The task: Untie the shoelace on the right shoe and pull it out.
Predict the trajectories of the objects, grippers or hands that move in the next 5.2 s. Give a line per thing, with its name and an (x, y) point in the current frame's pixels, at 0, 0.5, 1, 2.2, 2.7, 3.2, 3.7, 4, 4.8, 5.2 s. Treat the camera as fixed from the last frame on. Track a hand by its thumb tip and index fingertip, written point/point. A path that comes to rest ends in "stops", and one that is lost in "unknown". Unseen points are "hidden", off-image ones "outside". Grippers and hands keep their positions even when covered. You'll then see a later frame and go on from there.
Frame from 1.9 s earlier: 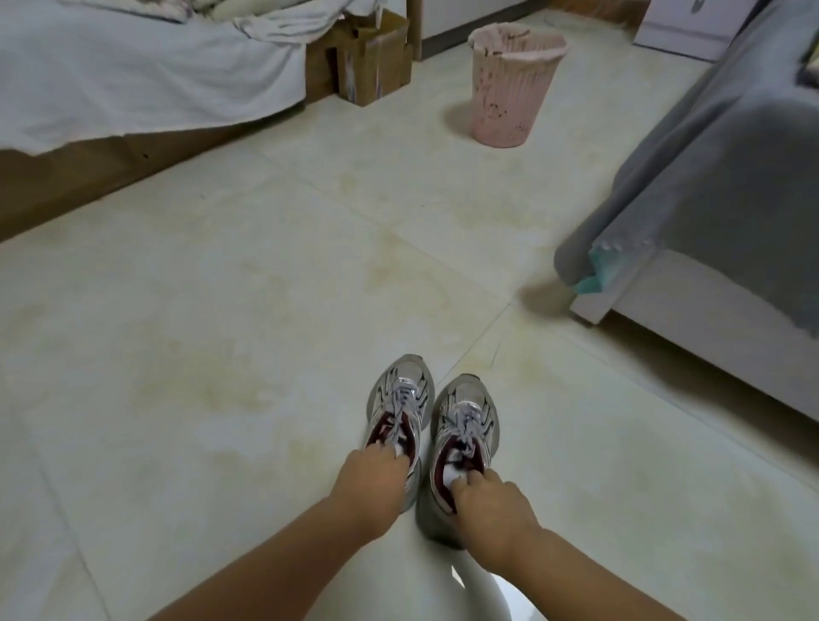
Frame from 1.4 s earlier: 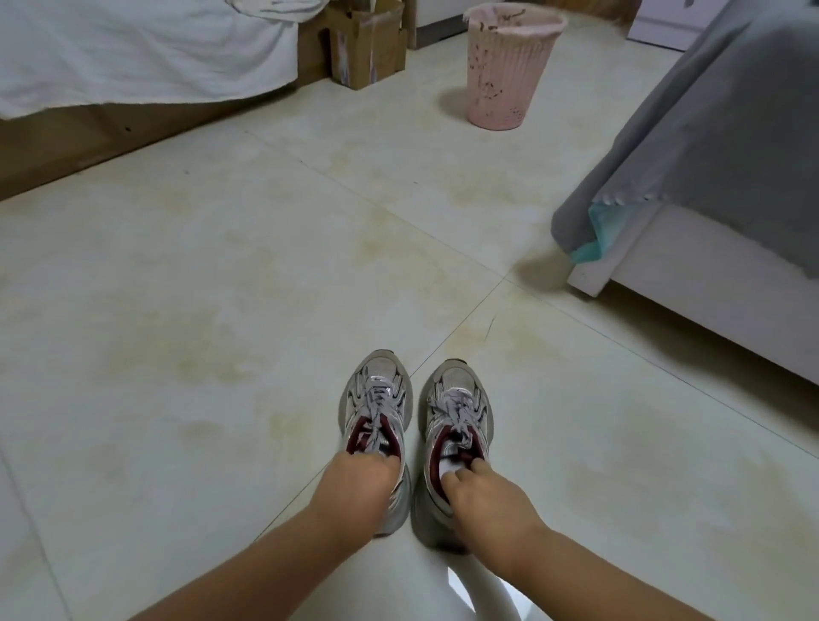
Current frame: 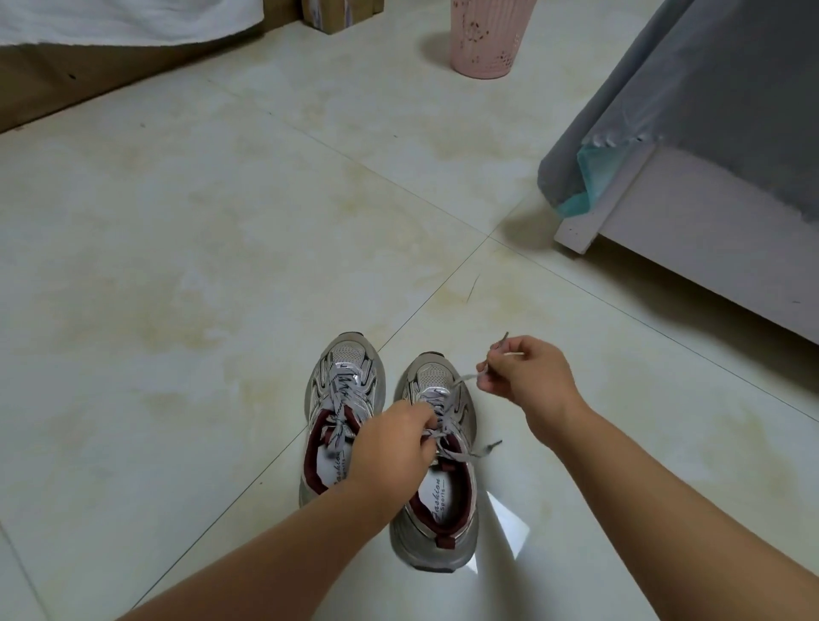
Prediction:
gray shoelace: (452, 412) (436, 419) (441, 419) (440, 422) (442, 425) (451, 424) (448, 419) (460, 418) (439, 456) (421, 434)
left hand: (434, 420)/(435, 410) (424, 413)/(427, 424) (397, 402)/(404, 382) (428, 427)/(421, 421) (425, 430)/(420, 425) (426, 432)/(421, 427) (429, 431)/(427, 418) (438, 430)/(461, 426) (423, 439)/(419, 442) (433, 447)/(421, 444)
right hand: (488, 357)/(491, 355) (442, 432)/(438, 433) (495, 433)/(496, 417) (451, 434)/(459, 452) (452, 432)/(472, 453) (484, 417)/(488, 434) (493, 404)/(499, 422) (498, 452)/(498, 448) (442, 423)/(438, 434) (424, 426)/(412, 420)

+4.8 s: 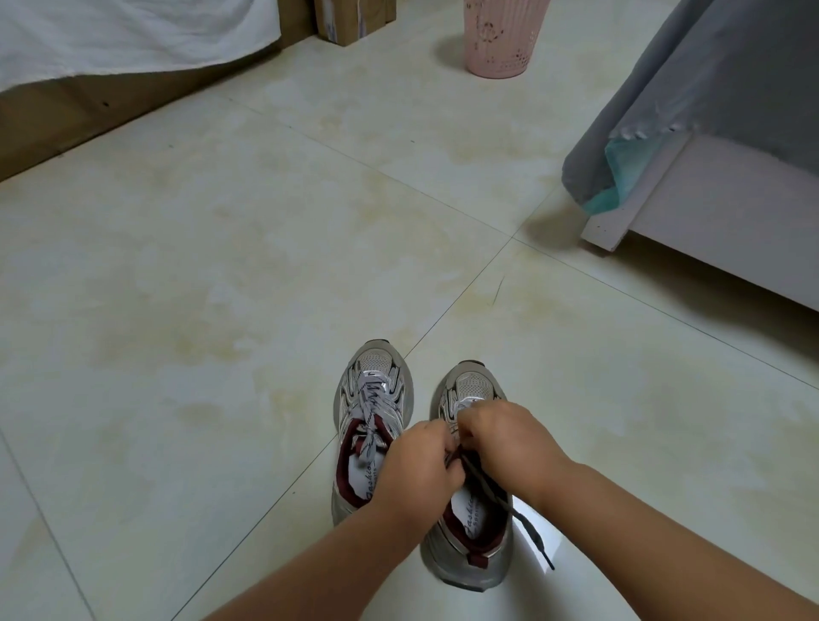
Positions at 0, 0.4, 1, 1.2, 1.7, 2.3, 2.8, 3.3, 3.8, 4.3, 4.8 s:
gray shoelace: (470, 464) (451, 441) (451, 441) (479, 418) (484, 422) (478, 426) (460, 409) (468, 431) (485, 427) (488, 425) (492, 423)
left hand: (456, 448)/(452, 451) (465, 457)/(454, 454) (459, 458)/(451, 456) (461, 454)/(451, 457) (459, 427)/(462, 419) (489, 472)/(472, 419) (461, 443)/(455, 439) (463, 437)/(458, 443) (467, 447)/(465, 446) (468, 452)/(468, 452) (468, 455)/(469, 456)
right hand: (474, 431)/(471, 443) (456, 434)/(443, 428) (459, 426)/(455, 431) (497, 368)/(492, 380) (512, 416)/(510, 429) (489, 429)/(500, 441) (473, 423)/(459, 423) (483, 423)/(485, 429) (511, 409)/(499, 411) (514, 404)/(501, 405) (508, 385)/(500, 399)

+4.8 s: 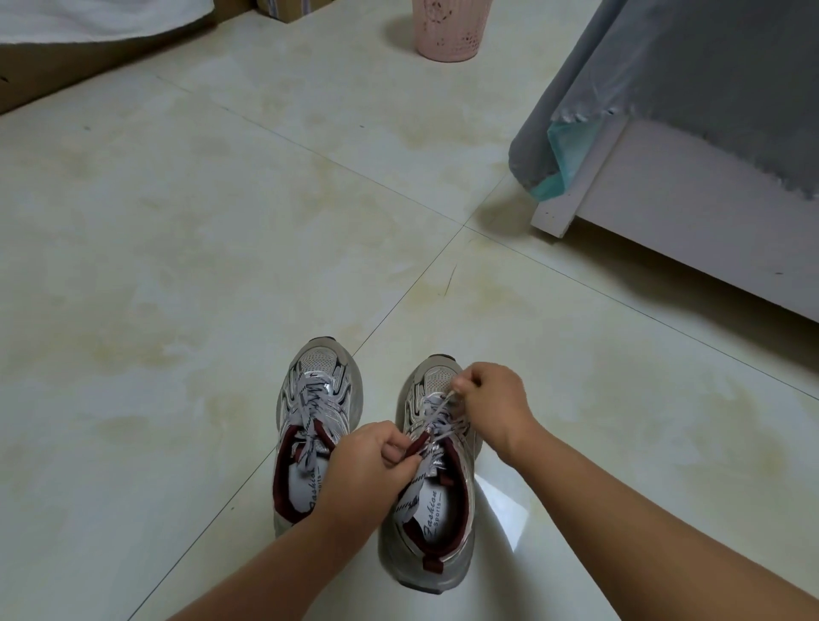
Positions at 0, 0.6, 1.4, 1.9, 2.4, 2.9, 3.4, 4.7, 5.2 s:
gray shoelace: (440, 420) (441, 417) (431, 416) (432, 436) (437, 435) (439, 430) (449, 421) (441, 419) (430, 426)
left hand: (416, 455)/(414, 457) (419, 454)/(415, 453) (396, 378)/(399, 387) (434, 440)/(415, 429) (429, 436)/(416, 431) (428, 437)/(417, 429) (422, 438)/(419, 435) (436, 499)/(417, 516) (393, 425)/(437, 437)
right hand: (456, 379)/(448, 394) (465, 372)/(455, 382) (481, 429)/(484, 439) (450, 441)/(461, 457) (449, 435)/(463, 447) (465, 425)/(475, 438) (490, 387)/(497, 398) (524, 432)/(511, 434) (455, 426)/(432, 441)

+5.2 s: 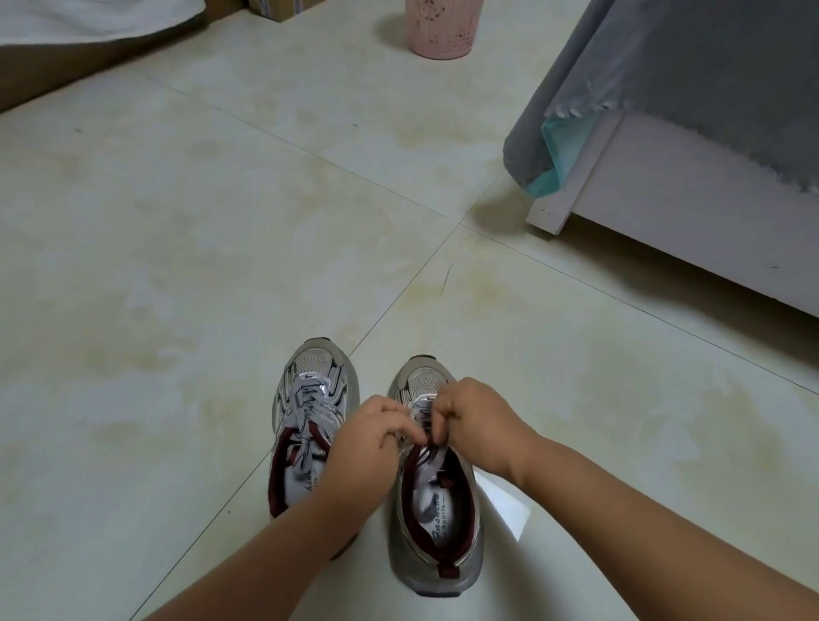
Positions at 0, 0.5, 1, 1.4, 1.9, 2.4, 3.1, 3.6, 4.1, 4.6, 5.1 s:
gray sneaker with maroon lining: (433, 478) (431, 478) (433, 480) (436, 480) (440, 500) (441, 491) (440, 488) (440, 493) (439, 494) (444, 494) (437, 497)
gray shoelace: (426, 426) (421, 438) (425, 429) (438, 427) (437, 444) (442, 429) (440, 432) (441, 436) (448, 439) (454, 446) (438, 448)
left hand: (389, 426)/(434, 437) (425, 445)/(420, 444) (421, 448)/(425, 448) (425, 439)/(428, 437) (428, 462)/(430, 464) (420, 459)/(418, 467) (423, 454)/(420, 461) (419, 459)/(415, 469) (448, 413)/(446, 447) (433, 454)/(436, 478) (427, 453)/(429, 451)
right hand: (452, 426)/(429, 441) (423, 417)/(421, 414) (422, 416)/(410, 405) (455, 402)/(434, 400) (430, 402)/(407, 393) (477, 380)/(462, 384) (467, 385)/(438, 365) (477, 363)/(453, 356) (462, 409)/(465, 430) (496, 441)/(484, 420) (452, 453)/(457, 466)

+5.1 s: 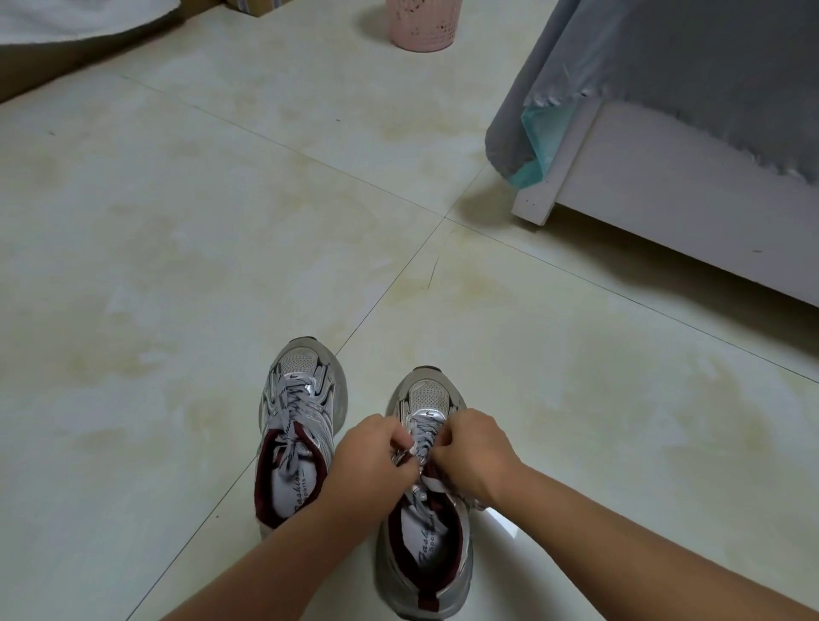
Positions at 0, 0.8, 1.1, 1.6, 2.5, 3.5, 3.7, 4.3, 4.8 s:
gray sneaker with maroon lining: (425, 493) (427, 486) (429, 482) (430, 478) (430, 477) (427, 479) (426, 480) (423, 480) (427, 472)
gray shoelace: (426, 444) (430, 438) (437, 432) (441, 425) (438, 425) (416, 441) (415, 440) (430, 429) (433, 417)
left hand: (415, 450)/(415, 447) (407, 442)/(414, 441) (408, 437)/(413, 435) (407, 433)/(412, 430) (410, 433)/(412, 431) (414, 450)/(406, 445) (414, 450)/(405, 448) (405, 451)/(400, 452) (404, 436)/(395, 447)
right hand: (440, 448)/(445, 461) (450, 418)/(455, 412) (469, 394)/(471, 405) (473, 385)/(480, 409) (449, 404)/(463, 424) (431, 439)/(425, 430) (425, 417)/(413, 413) (434, 406)/(431, 403) (463, 363)/(454, 367)

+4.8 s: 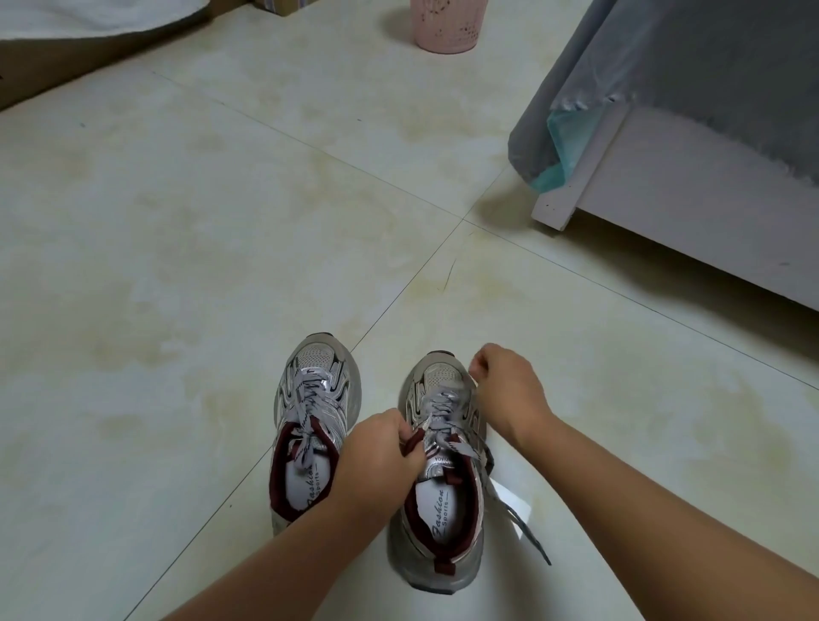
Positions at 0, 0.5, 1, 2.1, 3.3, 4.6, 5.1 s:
left hand: (418, 435)/(410, 446) (425, 431)/(419, 442) (426, 390)/(428, 403) (437, 425)/(414, 420) (432, 430)/(419, 421) (432, 430)/(422, 425) (433, 429)/(438, 418)
right hand: (479, 365)/(470, 368) (474, 374)/(463, 380) (454, 394)/(455, 396) (463, 417)/(472, 426) (496, 378)/(499, 386) (487, 402)/(505, 417) (455, 421)/(476, 433)

